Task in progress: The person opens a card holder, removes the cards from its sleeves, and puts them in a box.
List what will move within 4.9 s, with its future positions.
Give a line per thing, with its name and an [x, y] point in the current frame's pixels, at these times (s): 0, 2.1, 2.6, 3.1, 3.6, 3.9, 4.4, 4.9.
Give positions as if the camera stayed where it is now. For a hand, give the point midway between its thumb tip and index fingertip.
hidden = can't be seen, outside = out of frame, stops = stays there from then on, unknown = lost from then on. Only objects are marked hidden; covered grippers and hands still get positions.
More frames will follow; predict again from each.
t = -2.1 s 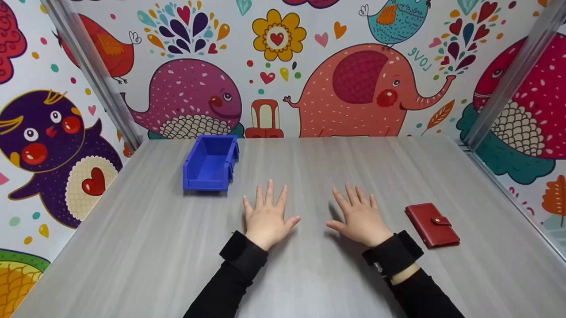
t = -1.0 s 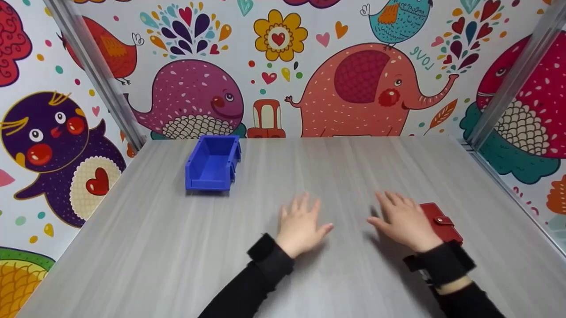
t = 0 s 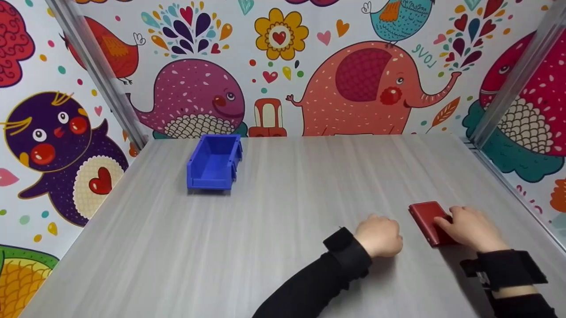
red leather card holder: [435, 223] [417, 229] [398, 228] [366, 226] [339, 218] [327, 214] [320, 213] [319, 213]
right hand: [443, 221] [426, 235] [408, 233] [377, 231] [351, 224] [339, 220] [333, 218] [332, 218]

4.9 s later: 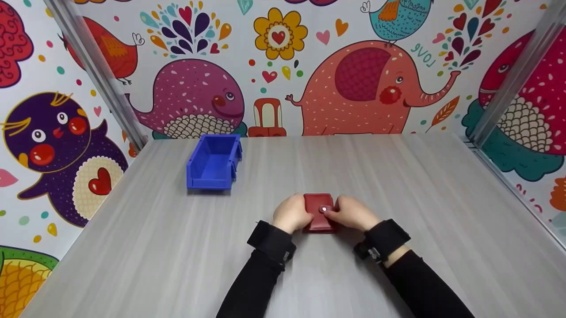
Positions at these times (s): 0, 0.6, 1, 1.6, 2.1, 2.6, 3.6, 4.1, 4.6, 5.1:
right hand: [332, 218] [330, 218] [329, 212] [322, 212] [323, 212] [325, 211] [326, 210] [328, 209] [337, 205] [344, 204]

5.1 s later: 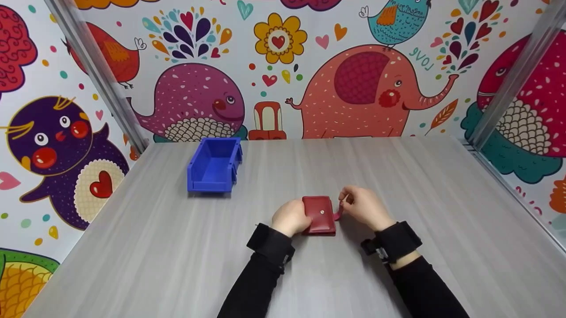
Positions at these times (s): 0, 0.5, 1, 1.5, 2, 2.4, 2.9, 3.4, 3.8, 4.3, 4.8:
red leather card holder: [318, 216] [319, 216] [318, 216] [319, 216] [319, 215] [319, 215] [327, 209] [317, 201] stops
left hand: [306, 222] [306, 222] [306, 222] [306, 223] [306, 222] [310, 218] [324, 226] [331, 228] [333, 229] [330, 226] [329, 224]
right hand: [343, 207] [348, 209] [351, 214] [352, 217] stops

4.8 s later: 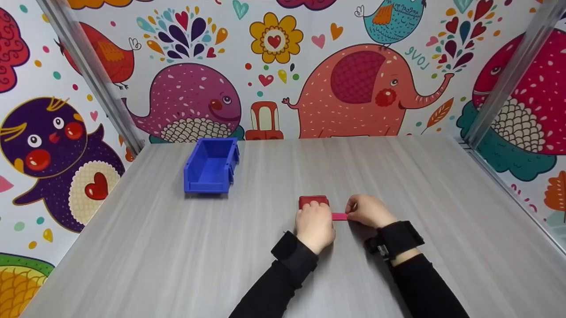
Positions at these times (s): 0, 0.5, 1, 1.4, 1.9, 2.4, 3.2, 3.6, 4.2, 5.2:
red leather card holder: [314, 201] [314, 196] [315, 192] [326, 214] [319, 220] [312, 220] [302, 217] stops
left hand: [326, 224] [324, 221] [324, 219] [319, 213] [308, 211] [293, 210] [274, 211] [270, 212] [270, 218] [270, 220]

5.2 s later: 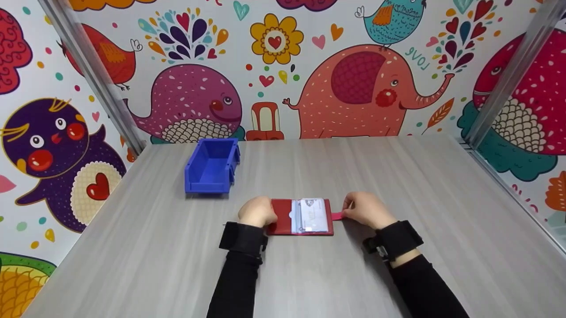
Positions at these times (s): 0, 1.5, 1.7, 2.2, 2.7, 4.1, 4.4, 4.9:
left hand: [270, 220] [271, 221] [271, 221] [271, 220] [272, 216] [295, 220] stops
right hand: [345, 215] [326, 216] [326, 217] [326, 219] stops

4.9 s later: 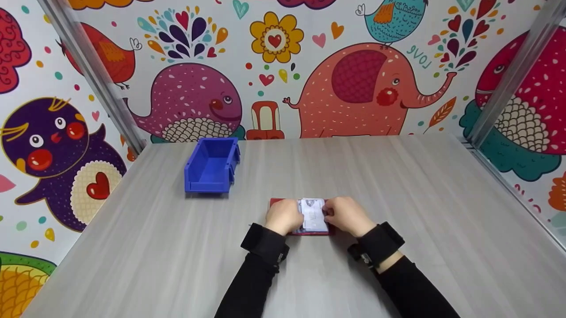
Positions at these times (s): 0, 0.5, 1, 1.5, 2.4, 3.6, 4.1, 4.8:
white printed card: [313, 215] [313, 214] [312, 214] [311, 214] [307, 212] [301, 212] [295, 210] [286, 206]
left hand: [296, 221] [299, 221] [300, 220] [300, 220] [293, 219] [283, 217] [278, 215] [271, 210]

